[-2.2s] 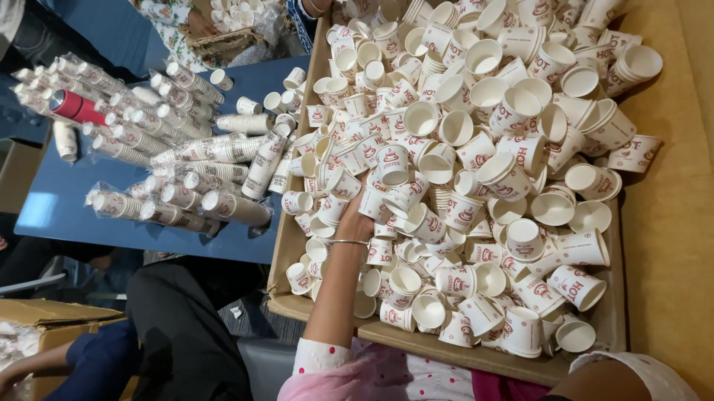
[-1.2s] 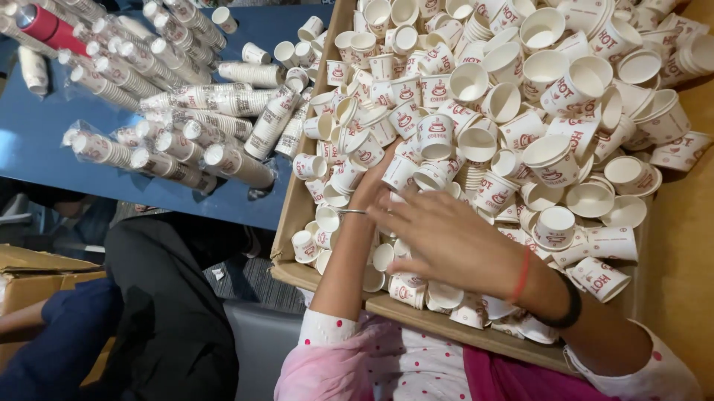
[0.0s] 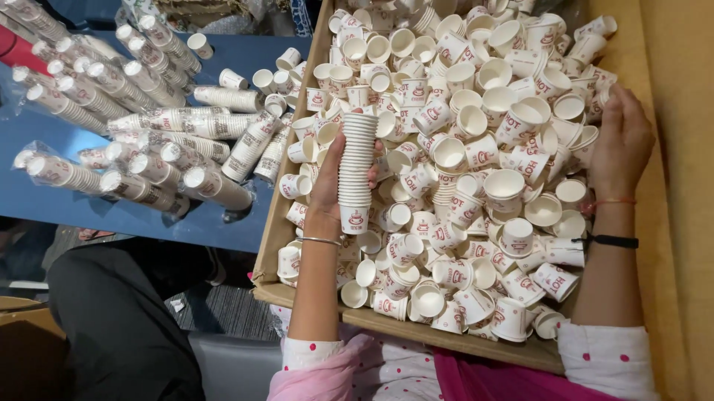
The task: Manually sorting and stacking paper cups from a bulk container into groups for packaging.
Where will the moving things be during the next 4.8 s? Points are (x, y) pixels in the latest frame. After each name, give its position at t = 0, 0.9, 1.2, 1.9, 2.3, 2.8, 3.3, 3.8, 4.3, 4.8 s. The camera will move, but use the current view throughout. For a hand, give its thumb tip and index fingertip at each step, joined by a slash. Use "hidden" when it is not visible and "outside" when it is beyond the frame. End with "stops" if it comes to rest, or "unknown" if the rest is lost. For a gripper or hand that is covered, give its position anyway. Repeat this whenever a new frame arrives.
tall stack of paper cups: (357, 173) (372, 181) (373, 183) (386, 173) (379, 174) (390, 176) (399, 178) (522, 77) (577, 40) (556, 39)
clear plastic sleeve: hidden hidden hidden (565, 24) (457, 139) (448, 120) (448, 120) (415, 173) (427, 159) (441, 161)
left hand: (340, 133)/(361, 111) (360, 139)/(375, 115) (364, 144)/(376, 118) (381, 138)/(394, 103) (358, 139)/(381, 98) (368, 139)/(389, 105) (350, 129)/(403, 106) (438, 123)/(420, 90) (435, 125)/(426, 116) (447, 129)/(445, 121)
right hand: (606, 98)/(610, 84) (584, 21)/(574, 22) (558, 36)/(561, 18) (659, 60)/(649, 17) (497, 109)/(493, 79) (398, 236)/(408, 112) (401, 224)/(416, 107) (477, 138)/(583, 14) (511, 113)/(662, 26) (499, 109)/(661, 20)

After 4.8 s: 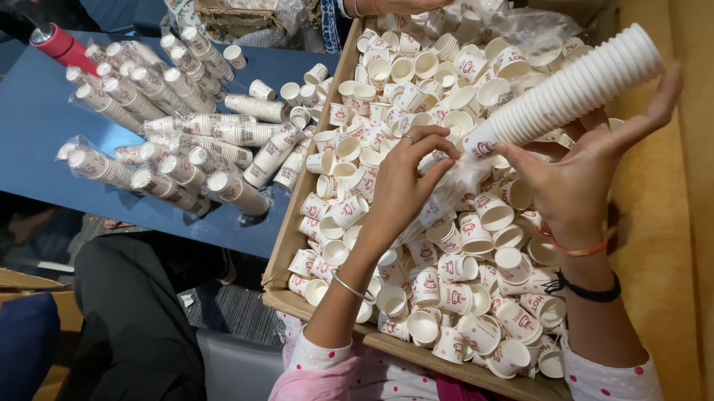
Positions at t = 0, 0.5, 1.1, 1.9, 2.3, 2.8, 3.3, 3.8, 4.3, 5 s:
tall stack of paper cups: (561, 92) (527, 102) (479, 133) (456, 137) (424, 143) (417, 170) (422, 176) (454, 197) (473, 198) (432, 267)
clear plastic sleeve: (444, 195) (447, 187) (414, 178) (406, 219) (395, 241) (391, 260) (399, 256) (459, 278) (498, 281) (425, 273)
left hand: (454, 163)/(452, 155) (449, 161)/(448, 152) (440, 155)/(437, 145) (469, 183)/(454, 114) (421, 139)/(407, 93) (436, 167)/(393, 86) (433, 167)/(409, 100) (431, 170)/(429, 122) (436, 215)/(435, 128) (424, 186)/(441, 175)
right hand: (505, 149)/(657, 89) (479, 154)/(602, 78) (484, 155)/(497, 137) (478, 165)/(516, 86) (443, 177)/(444, 141) (455, 192)/(444, 180) (447, 211)/(433, 191) (466, 174)/(463, 169) (480, 166)/(487, 158) (454, 187)/(450, 182)

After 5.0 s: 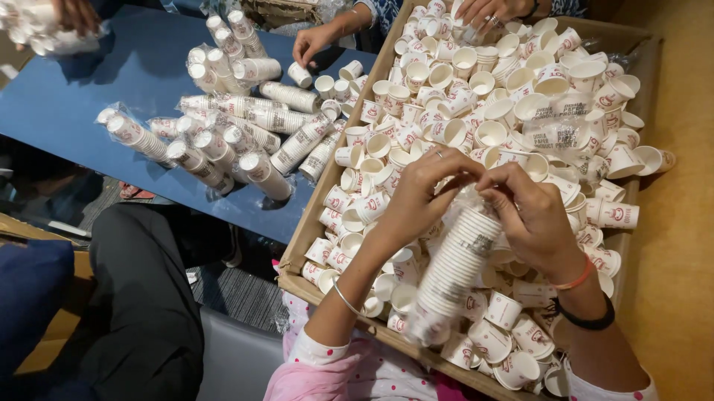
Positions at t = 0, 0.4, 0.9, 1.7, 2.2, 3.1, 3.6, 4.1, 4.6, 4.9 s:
tall stack of paper cups: (457, 267) (494, 215) (485, 201) (459, 182) (276, 157) (215, 162) (266, 204) (275, 182) (271, 174) (272, 177)
clear plastic sleeve: (455, 270) (498, 213) (488, 201) (459, 182) (276, 157) (215, 162) (266, 204) (275, 182) (271, 174) (272, 177)
left hand: (459, 186)/(479, 177) (500, 231)/(490, 185) (492, 232)/(487, 175) (470, 215)/(457, 163) (240, 191)/(239, 177) (254, 178)/(240, 163) (296, 231)/(272, 212) (303, 205)/(271, 183) (296, 201)/(260, 182) (315, 238)/(294, 215)
right hand: (490, 190)/(486, 185) (530, 164)/(536, 170) (501, 177)/(507, 152) (493, 192)/(506, 143) (540, 174)/(562, 151) (526, 180)/(528, 174) (518, 181)/(518, 176) (511, 178)/(512, 174) (516, 178)/(514, 176) (528, 178)/(528, 179)

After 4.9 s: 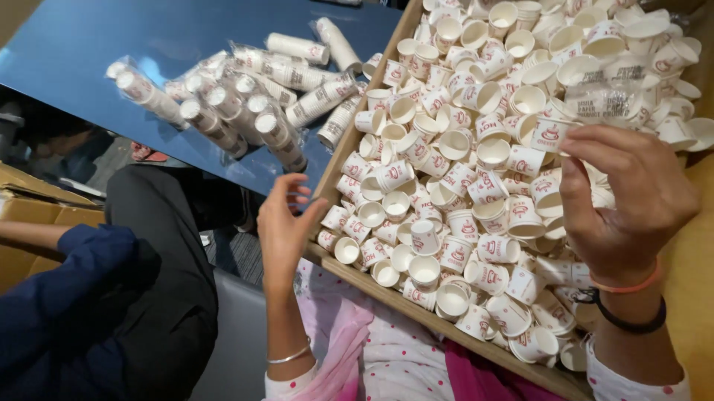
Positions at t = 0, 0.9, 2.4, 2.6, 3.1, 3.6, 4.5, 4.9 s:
short stack of paper cups: hidden hidden (507, 152) (500, 152) (520, 166) (507, 181) (498, 170) (503, 169)
white paper cup with red print: hidden hidden (537, 209) (546, 185) (541, 196) (523, 181) hidden hidden
white paper cup with red print: hidden hidden hidden hidden hidden hidden (547, 214) (571, 179)
left hand: (326, 208)/(304, 183) (454, 361)/(465, 340) (522, 164)/(518, 128) (515, 167)/(512, 128) (523, 195)/(534, 140) (532, 203)/(530, 145) (518, 177)/(508, 149) (523, 189)/(516, 129)
right hand: (570, 152)/(571, 152) (613, 142)/(602, 142) (542, 197)/(529, 185) (553, 181)/(542, 176) (552, 181)/(542, 176) (537, 163)/(538, 153) (557, 205)/(551, 191) (575, 173)/(555, 156)

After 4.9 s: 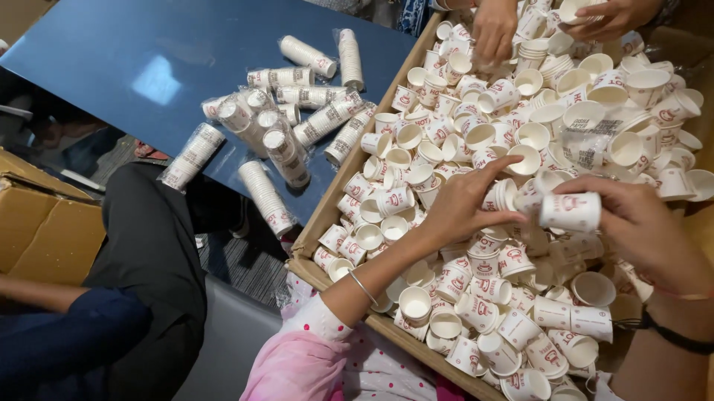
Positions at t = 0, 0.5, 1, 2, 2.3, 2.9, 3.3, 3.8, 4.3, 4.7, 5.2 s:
short stack of paper cups: (504, 197) (507, 197) (498, 194) (475, 155) (467, 159) (504, 182) (493, 175) (466, 148) (488, 179) (507, 181) (520, 171)
white paper cup with red print: (570, 212) (570, 198) (555, 202) hidden hidden hidden hidden hidden hidden hidden hidden
few nested paper cups: hidden hidden hidden (492, 240) (492, 240) (492, 240) (492, 240) (483, 235) (563, 173) (529, 176) hidden
left hand: (523, 219)/(518, 159) (516, 220)/(520, 176) (519, 218)/(519, 171) (459, 142)/(480, 129) (457, 137)/(478, 132) (512, 212)/(514, 158) (505, 190)/(506, 149) (463, 145)/(472, 122) (484, 163)/(491, 164) (502, 181)/(507, 161) (521, 189)/(524, 159)
right hand: (574, 206)/(555, 188) (578, 195)/(565, 179) (565, 202)/(553, 174) (493, 242)/(509, 210) (492, 274)/(484, 238) (532, 191)/(535, 188) (529, 195)/(524, 183) (503, 247)/(481, 217) (588, 167)/(590, 135) (537, 187)/(532, 150) (642, 205)/(663, 160)

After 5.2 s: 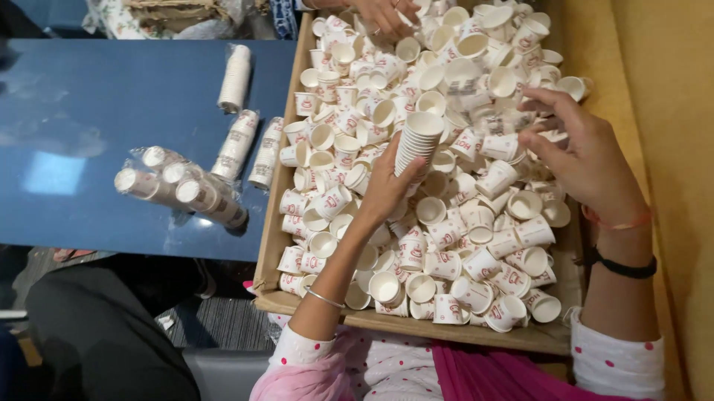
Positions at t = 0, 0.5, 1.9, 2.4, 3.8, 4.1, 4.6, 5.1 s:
short stack of paper cups: (418, 145) (419, 142) (406, 134) (406, 138) (404, 131) (413, 134) (420, 149) (414, 156)
small bunch of paper cups: hidden hidden hidden hidden (435, 202) (433, 210) (438, 206) (481, 175)
clear printed plastic sleeve: (477, 100) (477, 100) (531, 162) (521, 174) (514, 129) (529, 137) stops
left hand: (424, 161)/(419, 133) (425, 157)/(420, 131) (411, 147)/(402, 124) (410, 151)/(401, 122) (413, 152)/(397, 117) (420, 155)/(406, 118) (393, 140)/(412, 141) (389, 141)/(399, 149)
right hand: (516, 142)/(516, 99) (489, 192)/(523, 163) (506, 171)/(509, 174) (492, 173)/(482, 178) (485, 153)/(487, 148) (426, 214)/(422, 179) (455, 201)/(437, 187) (472, 194)/(459, 172)

